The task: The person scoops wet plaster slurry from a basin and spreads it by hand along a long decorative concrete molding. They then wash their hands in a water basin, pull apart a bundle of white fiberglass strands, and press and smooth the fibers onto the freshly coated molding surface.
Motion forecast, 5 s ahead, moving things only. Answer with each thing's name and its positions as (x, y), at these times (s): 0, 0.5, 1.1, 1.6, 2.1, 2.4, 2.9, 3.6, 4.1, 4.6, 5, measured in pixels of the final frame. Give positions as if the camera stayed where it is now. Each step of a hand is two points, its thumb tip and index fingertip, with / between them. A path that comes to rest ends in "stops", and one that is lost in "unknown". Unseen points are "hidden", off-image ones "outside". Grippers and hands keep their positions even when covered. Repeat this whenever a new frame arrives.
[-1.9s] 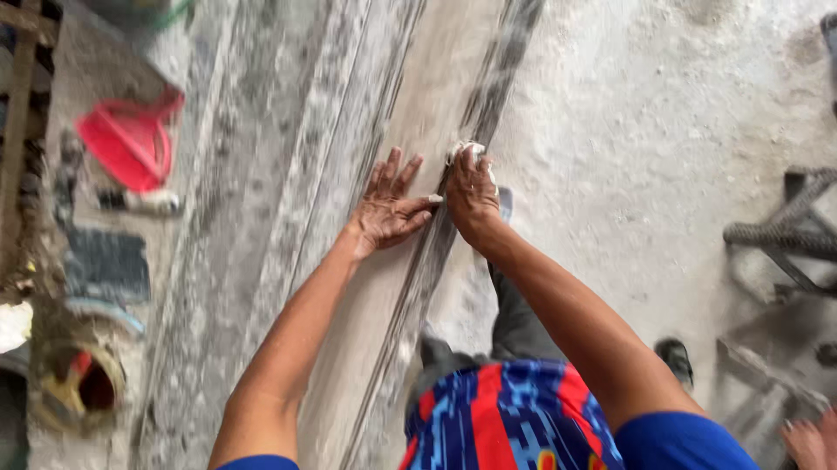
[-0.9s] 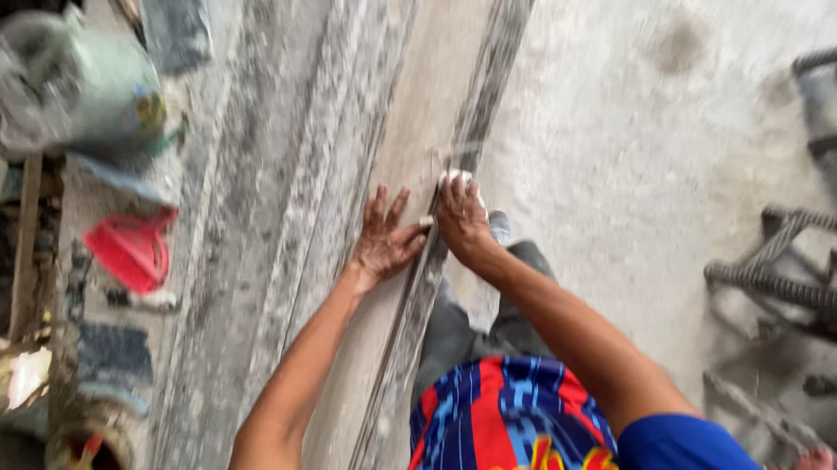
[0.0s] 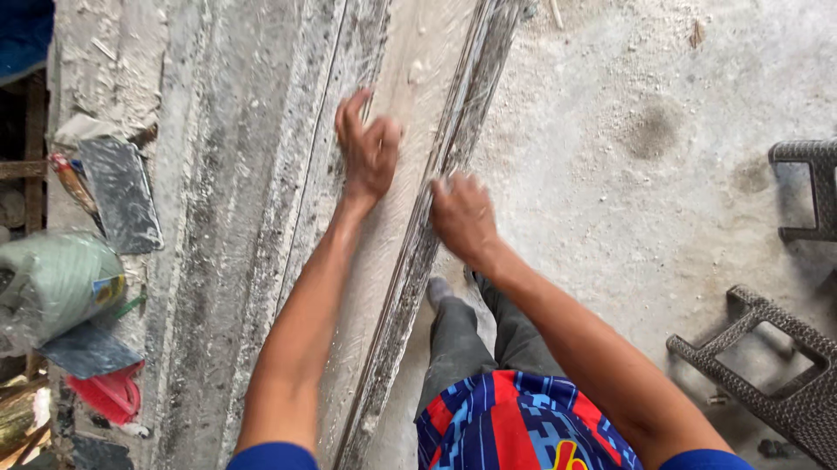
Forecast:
plaster-soaked fiberglass strands: (399, 202) (401, 164) (440, 16) (436, 12) (440, 2) outside outside outside outside outside outside
left hand: (406, 136)/(395, 126) (421, 192)/(427, 175) (474, 24)/(476, 13) (481, 12)/outside outside outside outside outside outside outside outside
right hand: (439, 193)/(433, 175) (443, 179)/(440, 146) (482, 42)/(481, 7) outside outside outside outside outside outside outside outside

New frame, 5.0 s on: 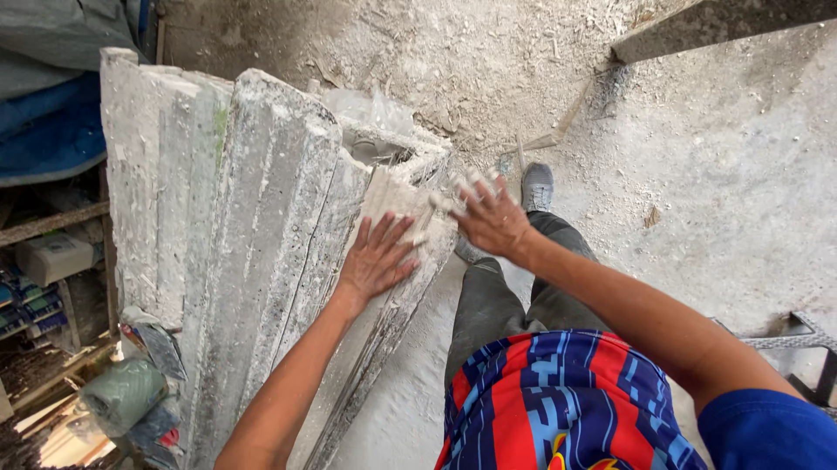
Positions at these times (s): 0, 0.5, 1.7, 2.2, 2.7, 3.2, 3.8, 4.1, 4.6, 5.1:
plaster-soaked fiberglass strands: (360, 307) (351, 307) (320, 344) (300, 373) (300, 373) (304, 353) (297, 365) (289, 368) (298, 354) (307, 339)
left hand: (419, 262)/(423, 232) (422, 242)/(415, 205) (438, 352)/(408, 332) (411, 353)/(386, 336) (378, 261)/(356, 249) (373, 194)/(365, 182) (345, 254)/(334, 267) (401, 154)/(383, 156) (319, 242)/(338, 249) (358, 158)/(344, 166)
right hand: (457, 227)/(434, 202) (468, 217)/(472, 184) (368, 228)/(367, 178) (366, 198)/(374, 135) (390, 186)/(377, 134) (397, 191)/(384, 163) (382, 149)/(370, 160) (340, 166)/(340, 172) (336, 159)/(330, 178) (323, 160)/(336, 192)

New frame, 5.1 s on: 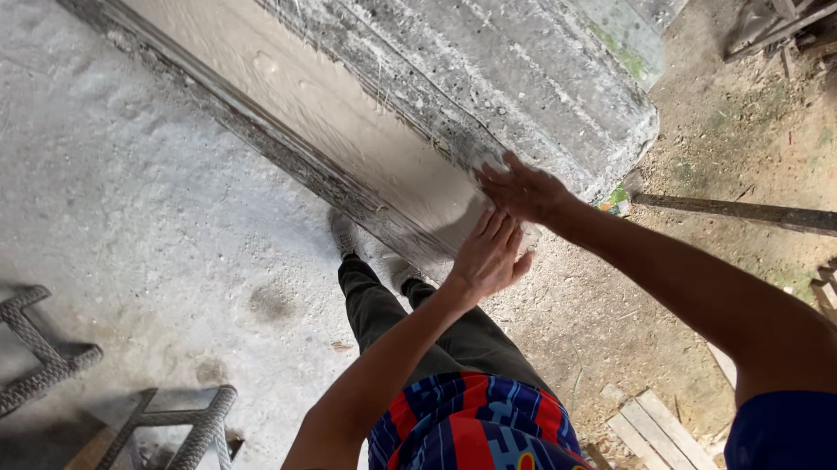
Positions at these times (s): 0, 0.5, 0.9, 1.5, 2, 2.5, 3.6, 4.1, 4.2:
plaster-soaked fiberglass strands: (327, 117) (335, 121) (320, 111) (296, 77) (310, 98) (279, 71) outside outside outside
left hand: (532, 257)/(517, 221) (489, 197)/(467, 150) (396, 179)/(376, 156) (490, 211)/(472, 173) (353, 80)/(316, 53) (329, 185)/(315, 153) (230, 50)/(246, 29) outside outside
right hand: (519, 187)/(482, 183) (501, 169)/(472, 153) (483, 177)/(461, 161) (346, 46)/(330, 25) (489, 174)/(455, 146) (365, 66)/(335, 50) (264, 36)/outside (204, 49)/(246, 34) (174, 34)/(222, 20)

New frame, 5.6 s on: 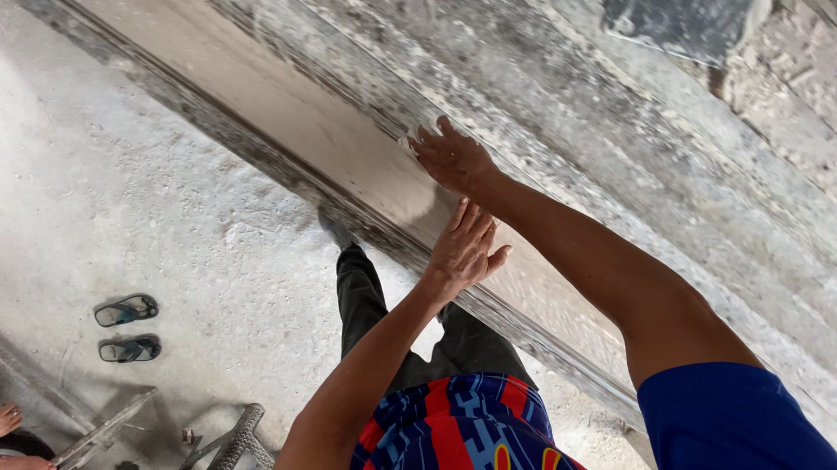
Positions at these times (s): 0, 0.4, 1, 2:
plaster-soaked fiberglass strands: (399, 183) (283, 100) (274, 102) outside
left hand: (518, 245)/(497, 205) (385, 142)/(367, 111) outside outside
right hand: (442, 147)/(417, 131) (360, 76)/(316, 71) (374, 117)/(354, 94) outside

